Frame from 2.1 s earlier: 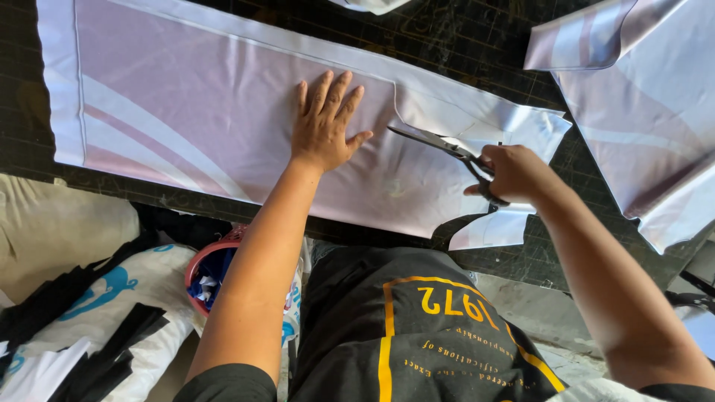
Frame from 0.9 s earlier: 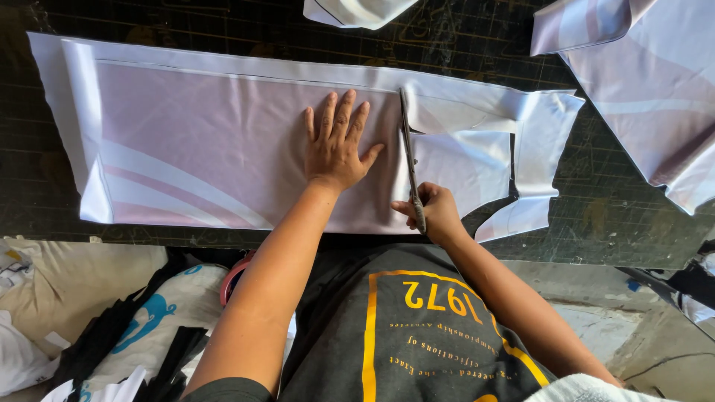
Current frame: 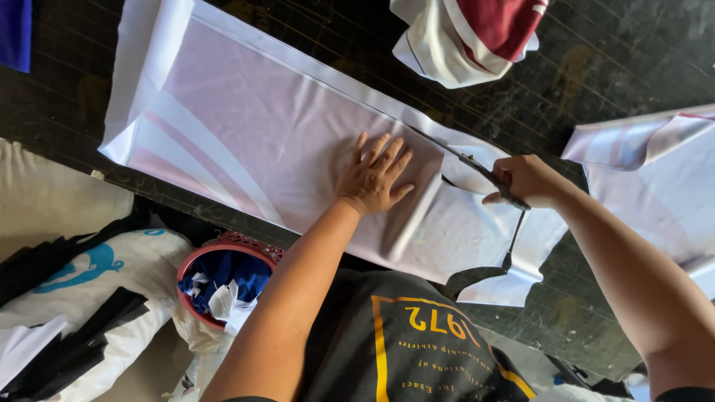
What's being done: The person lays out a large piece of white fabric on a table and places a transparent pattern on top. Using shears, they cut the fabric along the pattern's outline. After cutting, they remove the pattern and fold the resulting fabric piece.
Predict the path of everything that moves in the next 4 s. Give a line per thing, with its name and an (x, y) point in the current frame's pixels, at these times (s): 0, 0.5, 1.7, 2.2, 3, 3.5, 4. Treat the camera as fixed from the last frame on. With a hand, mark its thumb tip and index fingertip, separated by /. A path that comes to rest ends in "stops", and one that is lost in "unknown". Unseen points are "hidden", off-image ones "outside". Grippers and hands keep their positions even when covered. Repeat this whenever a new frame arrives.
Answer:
metal shears with black handles: (475, 165) (449, 147) (427, 138) (391, 120) (343, 97) (322, 84) (285, 67)
left hand: (412, 185)/(413, 149) (410, 189)/(398, 163) (223, 62)/(173, 34) (220, 66)/(171, 29) (187, 64)/(153, 25) (181, 62)/(150, 24) (181, 62)/(151, 24)
right hand: (485, 203)/(500, 186) (467, 190)/(482, 168) (440, 179)/(462, 164) (403, 166)/(429, 146) (358, 146)/(377, 125) (334, 133)/(353, 113) (301, 116)/(314, 97)

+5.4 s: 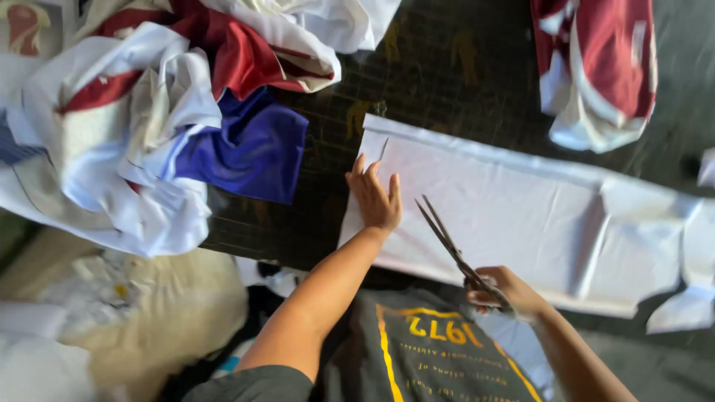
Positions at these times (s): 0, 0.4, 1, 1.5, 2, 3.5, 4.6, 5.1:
metal shears with black handles: (460, 261) (394, 330) (346, 296) (351, 288) (356, 268) (369, 196) outside outside
long white fabric offcut: hidden hidden hidden hidden hidden (620, 197) (620, 197) (611, 180)
short white fabric strip: hidden hidden hidden hidden hidden (354, 184) (473, 339) (520, 331)
left hand: (396, 178)/(381, 164) (349, 240)/(350, 211) (341, 251)/(347, 211) (340, 254)/(349, 211) (340, 256)/(348, 211) (338, 254)/(344, 214) (524, 337)/(534, 322) (613, 194)/(570, 166)
right hand: (467, 298)/(473, 300) (398, 366)/(400, 364) (326, 316)/(335, 320) (330, 305)/(339, 313) (335, 282)/(346, 291) (353, 208)/(362, 222) outside outside

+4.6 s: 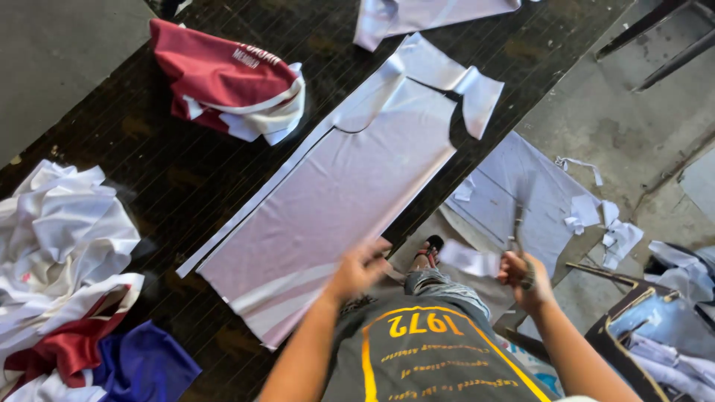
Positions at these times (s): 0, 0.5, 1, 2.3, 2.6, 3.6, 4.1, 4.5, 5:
metal shears with black handles: (518, 237) (643, 277) (643, 250) (713, 261) (633, 153) (490, 54) stops
pale pink and white fabric panel: (335, 207) (335, 207) (335, 207) (335, 207) (335, 207) (376, 162) (388, 133) (422, 71) (422, 71)
lavender shirt pattern piece: (430, 13) (430, 13) (430, 13) (430, 13) (430, 13) (430, 13) (430, 13) (436, 9) outside
long white fabric offcut: (380, 95) (365, 96) (454, 84) (483, 163) (483, 163) hidden hidden hidden hidden
short white fabric strip: (469, 260) (504, 206) (504, 206) (504, 206) (504, 206) hidden hidden hidden hidden
left hand: (380, 261)/(377, 244) (338, 121)/(310, 137) (481, 74)/(462, 54) (600, 158)/(595, 149) (451, 159)/(440, 152) (333, 222)/(324, 221) (328, 237)/(310, 245) (347, 188)/(330, 188) (389, 40)/(379, 36)
right hand: (506, 255)/(508, 259) (627, 286)/(623, 292) (625, 258)/(619, 272) outside (634, 174)/(642, 174) (483, 76)/(485, 69) (477, 67)/(485, 60) outside outside

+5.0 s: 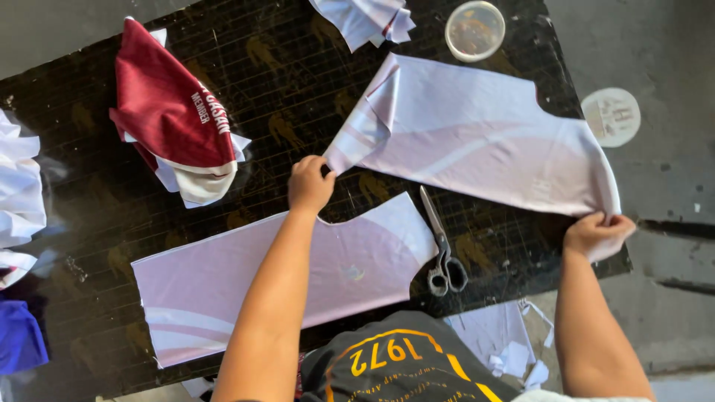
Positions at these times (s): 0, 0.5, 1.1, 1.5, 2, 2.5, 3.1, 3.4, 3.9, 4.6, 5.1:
pale pink and white fabric panel: (307, 274) (307, 274) (250, 288) (238, 298) (252, 299) (251, 292) (264, 251) (279, 74) (289, 76) stops
maroon and white printed jersey fabric: (177, 117) (177, 117) (177, 117) (177, 117) (177, 117) (177, 117) (177, 117) (177, 117) (166, 122) (233, 296) (205, 305)
left hand: (330, 174)/(325, 161) (284, 222)/(264, 213) (167, 320)/(145, 326) (162, 327)/(154, 327) (221, 308)/(220, 300) (244, 311)/(236, 300) (232, 278)/(205, 264) (234, 277)/(202, 260) (226, 280)/(203, 262) (219, 321)/(205, 316) outside/(71, 372)
right hand: (604, 218)/(614, 217) (592, 210)/(614, 212) (406, 232)/(425, 214) (381, 246)/(381, 228) (358, 256)/(367, 248) (291, 290)/(311, 268) (268, 257)/(277, 244) (287, 94)/(304, 81) (205, 207)/(205, 204) (255, 287)/(249, 278) (219, 260)/(208, 262)

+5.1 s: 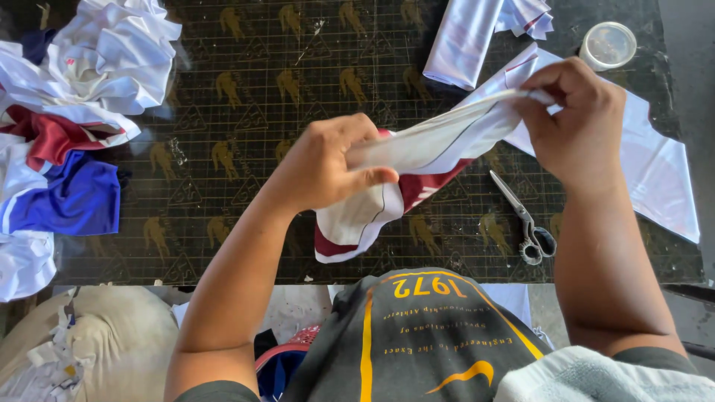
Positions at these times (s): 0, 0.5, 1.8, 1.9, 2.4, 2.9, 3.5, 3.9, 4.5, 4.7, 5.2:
maroon and white printed jersey fabric: (408, 173) (415, 177) (318, 54) (318, 76) (325, 113) (321, 125) (316, 172) (312, 202) (326, 197) stops
left hand: (393, 180)/(379, 150) (368, 145)/(381, 136) outside (58, 121)/(62, 114) (194, 221)/(200, 205) (170, 235)/(172, 223) (99, 285)/(106, 271) (36, 272)/(36, 267) (135, 158)/(136, 157) (155, 150)/(156, 150) (163, 145)/(165, 145)
right hand: (522, 97)/(529, 88) (429, 141)/(483, 136) (584, 138)/(561, 117) (529, 177)/(512, 154) (514, 228)/(534, 216) (483, 217)/(484, 214) (537, 268)/(526, 261) (580, 286)/(566, 285) (501, 152)/(500, 154) (491, 142)/(493, 146) (490, 135)/(493, 139)

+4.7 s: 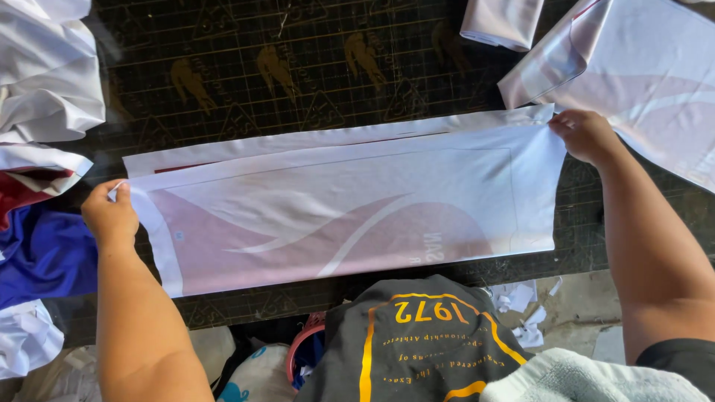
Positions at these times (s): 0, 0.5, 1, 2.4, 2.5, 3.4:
maroon and white printed jersey fabric: (352, 207) (351, 194) (350, 190) (375, 208) stops
left hand: (123, 184)/(123, 182) (129, 169)/(130, 168) (129, 159)/(127, 160) (237, 250)/(202, 245) (238, 262)/(204, 257) (365, 220)/(358, 208)
right hand: (552, 124)/(551, 125) (546, 109)/(547, 111) (551, 106)/(551, 109) (493, 238)/(511, 207) (496, 247)/(511, 218) outside

